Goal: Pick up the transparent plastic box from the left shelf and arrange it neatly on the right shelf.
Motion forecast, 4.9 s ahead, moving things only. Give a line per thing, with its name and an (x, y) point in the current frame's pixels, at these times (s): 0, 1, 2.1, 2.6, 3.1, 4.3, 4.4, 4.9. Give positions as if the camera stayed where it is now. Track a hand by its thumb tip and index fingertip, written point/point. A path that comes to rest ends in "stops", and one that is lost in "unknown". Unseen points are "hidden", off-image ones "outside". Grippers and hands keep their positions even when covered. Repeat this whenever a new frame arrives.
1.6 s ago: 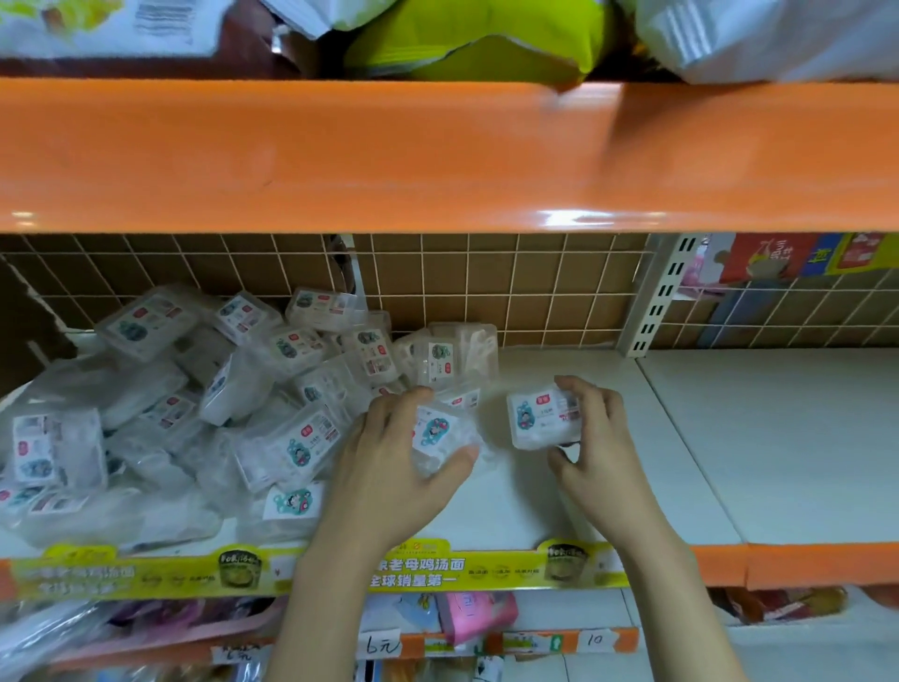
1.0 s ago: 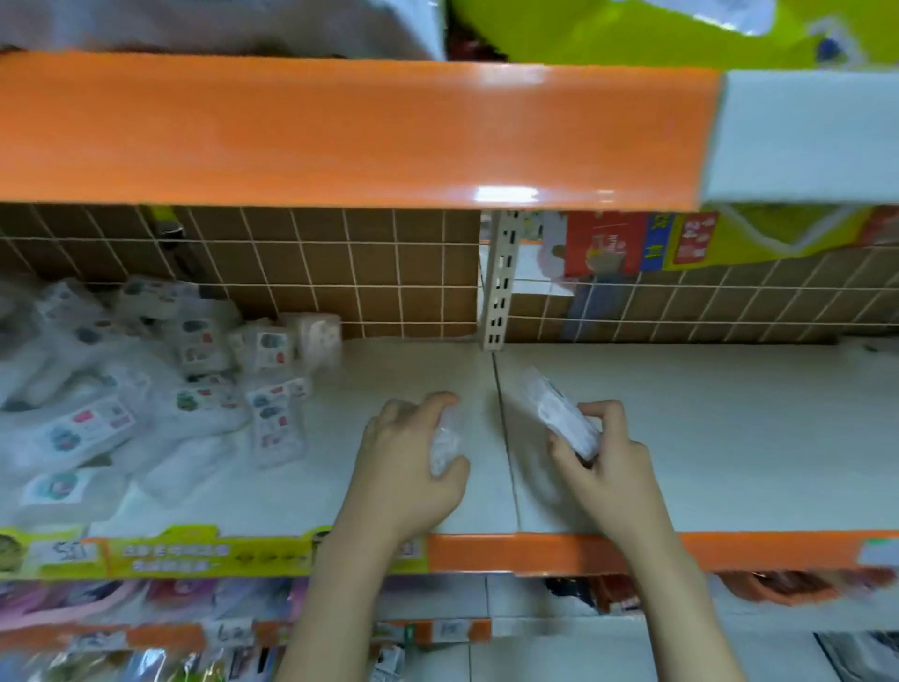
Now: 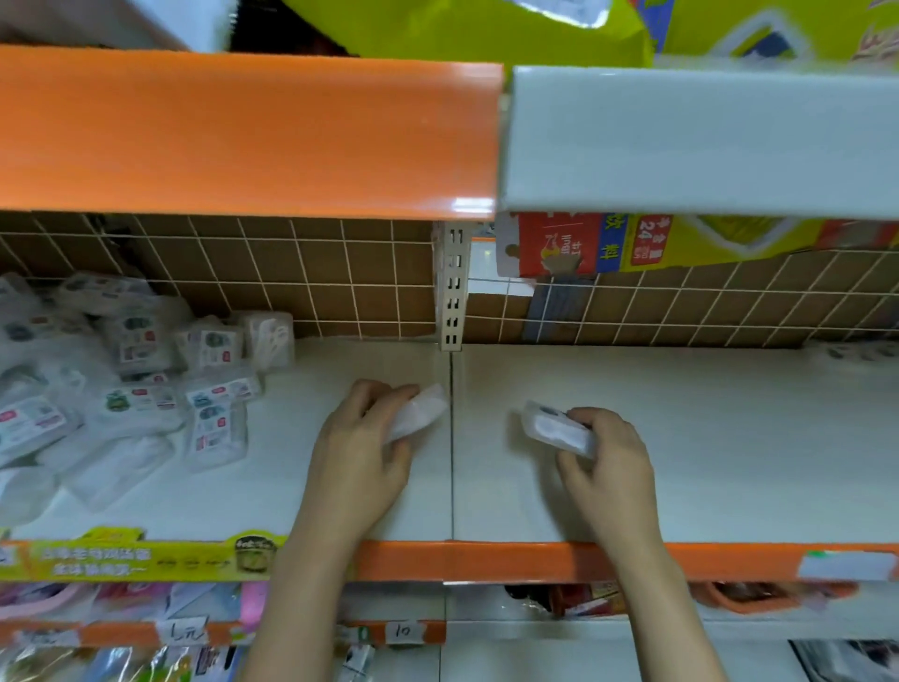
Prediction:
small transparent plastic box with label: (417, 412) (603, 425) (883, 451) (787, 415) (760, 417) (722, 350) stops
small transparent plastic box with label: (559, 429) (737, 415) outside (806, 376) (777, 362) stops
left hand: (401, 442)/(416, 391) (613, 454)/(615, 405) outside (822, 446)/(806, 399) (788, 444)/(772, 399) (780, 372)/(754, 344) (784, 377)/(757, 344) (826, 439)/(792, 448)
right hand: (566, 453)/(567, 422) (777, 437)/(758, 411) outside (861, 394)/(842, 369) (813, 380)/(799, 340) (898, 448)/(870, 451) outside/(870, 447) outside/(876, 418)

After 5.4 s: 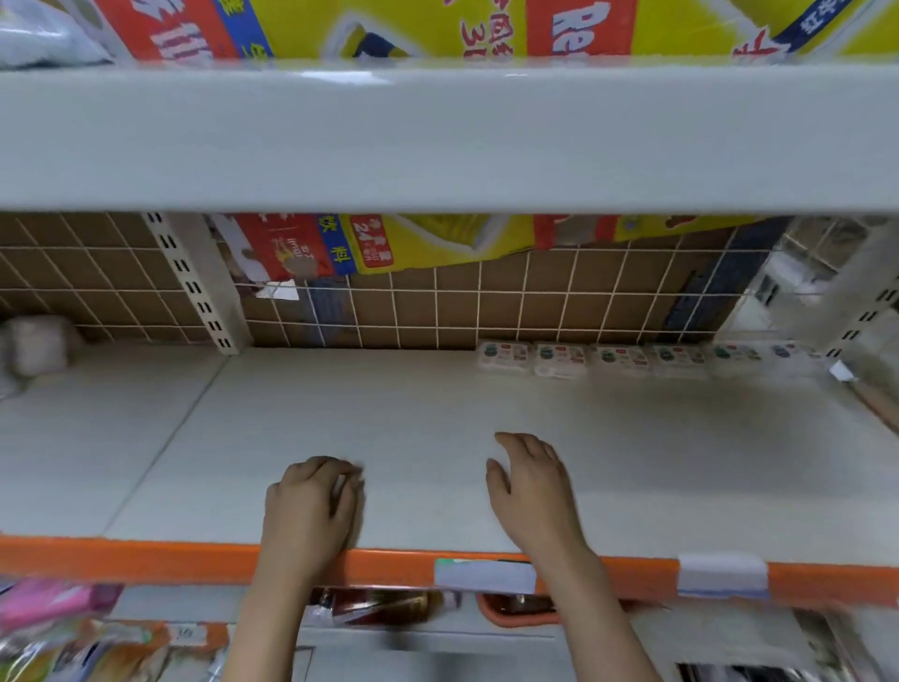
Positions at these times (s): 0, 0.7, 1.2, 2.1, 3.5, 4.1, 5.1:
left hand: (350, 478)/(352, 481) (186, 477)/(204, 477) (123, 470)/(139, 469) outside outside outside outside
right hand: (492, 466)/(496, 445) (334, 467)/(346, 436) (270, 451)/(285, 421) (38, 467)/(68, 442) outside outside outside

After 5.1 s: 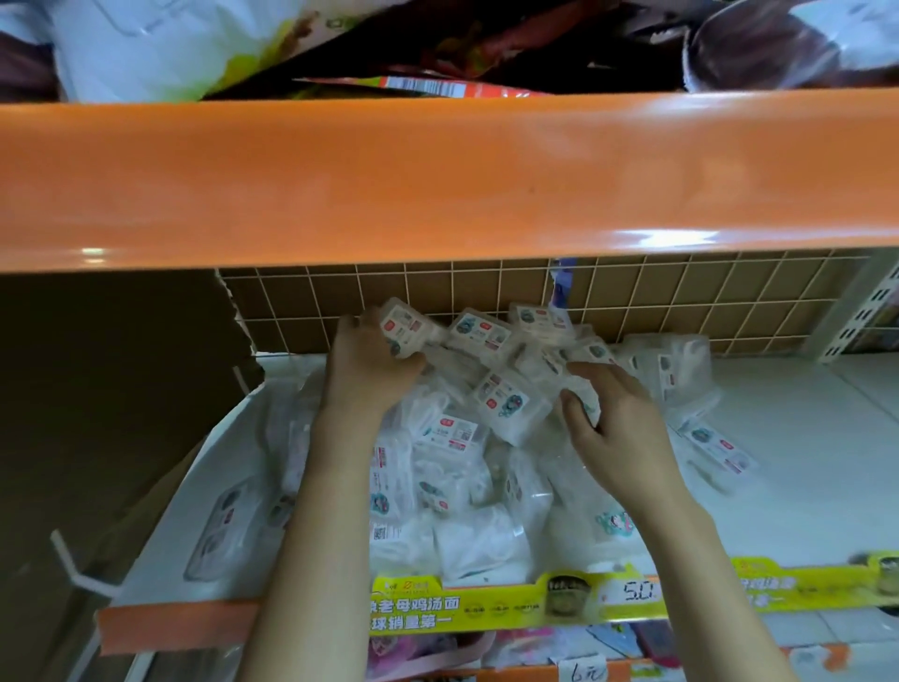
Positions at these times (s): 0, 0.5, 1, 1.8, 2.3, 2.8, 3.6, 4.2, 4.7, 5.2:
small transparent plastic box with label: (403, 329) (361, 368) (393, 380) (667, 393) (854, 444) (773, 458) outside outside outside outside
small transparent plastic box with label: (482, 336) (476, 329) (477, 308) (780, 406) (893, 440) (878, 450) outside outside outside outside
left hand: (414, 349)/(391, 320) (383, 394)/(345, 355) (415, 404)/(372, 342) (687, 428)/(647, 356) (896, 490)/(814, 404) (799, 496)/(742, 429) outside outside outside outside
right hand: (566, 395)/(566, 367) (466, 364)/(483, 322) (480, 341)/(471, 298) (784, 447)/(789, 365) (882, 482)/outside outside/(889, 413) outside outside outside outside

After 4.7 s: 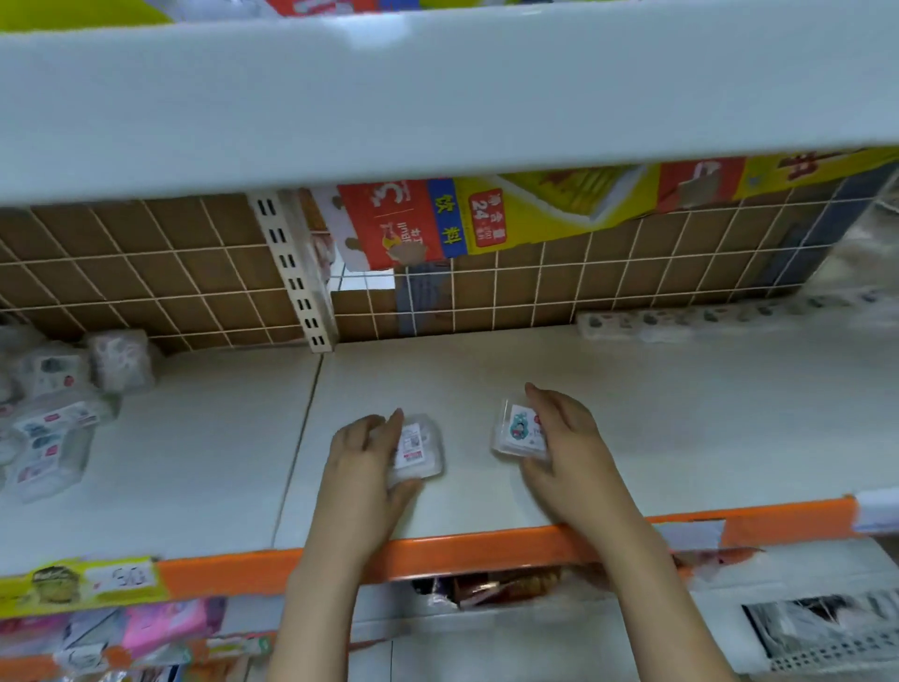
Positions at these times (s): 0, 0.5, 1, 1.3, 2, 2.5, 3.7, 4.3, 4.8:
small transparent plastic box with label: (416, 449) (556, 444) (526, 432) (594, 394) (637, 356) (626, 358) stops
small transparent plastic box with label: (523, 429) (659, 418) (646, 412) (709, 394) (756, 392) (710, 347) (691, 353) stops
left hand: (416, 486)/(396, 415) (573, 476)/(544, 406) (521, 479)/(522, 418) (597, 421)/(590, 375) (634, 374)/(630, 331) (583, 403)/(557, 404) (472, 442)/(463, 419) (308, 469)/(311, 450) (311, 458)/(306, 454)
right hand: (534, 455)/(529, 379) (670, 444)/(671, 371) (656, 434)/(655, 366) (717, 425)/(718, 357) (760, 413)/(762, 347) (720, 369)/(705, 313) (571, 441)/(563, 411) (434, 449)/(433, 416) (438, 428)/(439, 396)

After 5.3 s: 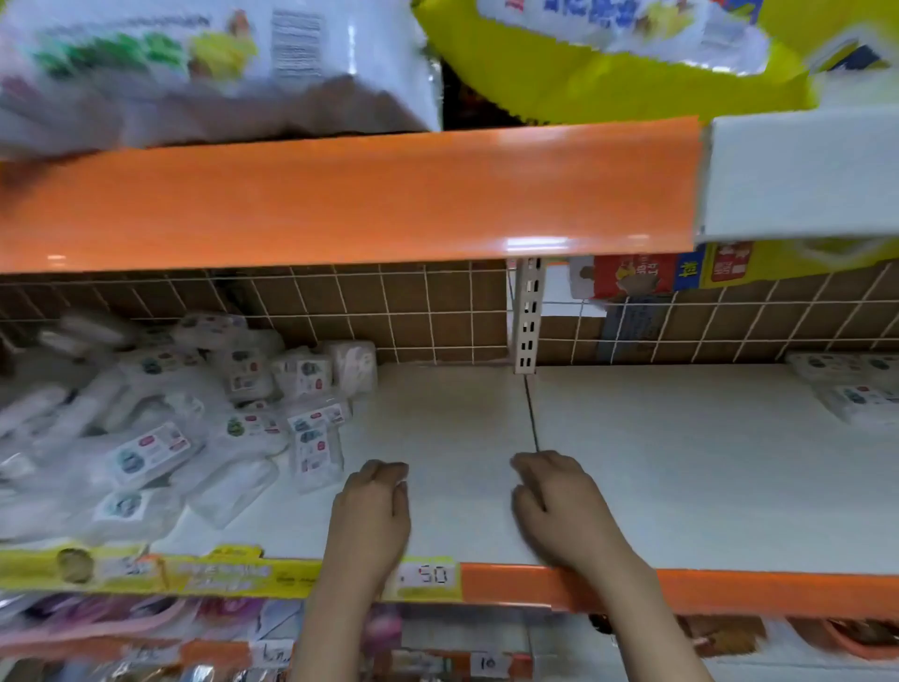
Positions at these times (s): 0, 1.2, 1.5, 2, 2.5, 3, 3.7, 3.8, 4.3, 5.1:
small transparent plastic box with label: (162, 367) (162, 367) (162, 367) (162, 367) (163, 366) (154, 337) (161, 418) (158, 420) (158, 420) (362, 431)
small transparent plastic box with label: hidden (98, 398) (98, 398) (98, 398) (98, 398) (99, 394) (145, 392) (134, 391) (109, 397) (302, 421)
left hand: (396, 487)/(406, 471) (234, 434)/(244, 431) (101, 402)/(131, 402) outside/(13, 401) outside (39, 394)/(43, 361) (94, 405)/(102, 362) (78, 409)/(96, 366) (25, 416)/(43, 377) (249, 444)/(262, 403)
right hand: (522, 485)/(512, 459) (362, 457)/(368, 441) (259, 419)/(270, 404) (140, 405)/(163, 377) (149, 392)/(161, 337) (143, 348)/(155, 316) (149, 435)/(162, 397) (151, 436)/(160, 399) (152, 437)/(150, 406) (362, 450)/(362, 411)

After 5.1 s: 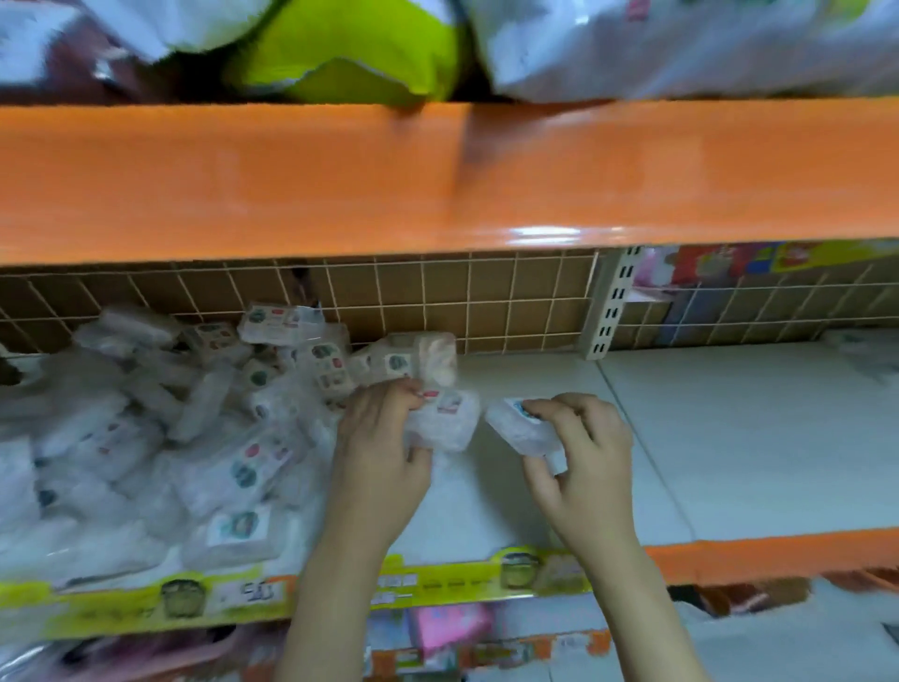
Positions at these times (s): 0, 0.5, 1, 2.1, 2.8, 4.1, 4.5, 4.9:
small transparent plastic box with label: (524, 425) (567, 436) (598, 451) (793, 419) outside outside outside outside
small transparent plastic box with label: (442, 418) (435, 426) (439, 446) (640, 427) (806, 409) outside outside outside
left hand: (419, 445)/(428, 401) (446, 443)/(426, 422) (452, 462)/(433, 443) (676, 447)/(656, 409) (871, 435)/(840, 394) outside outside outside
right hand: (533, 445)/(525, 404) (563, 447)/(561, 409) (594, 470)/(590, 426) (802, 431)/(772, 391) outside outside outside outside

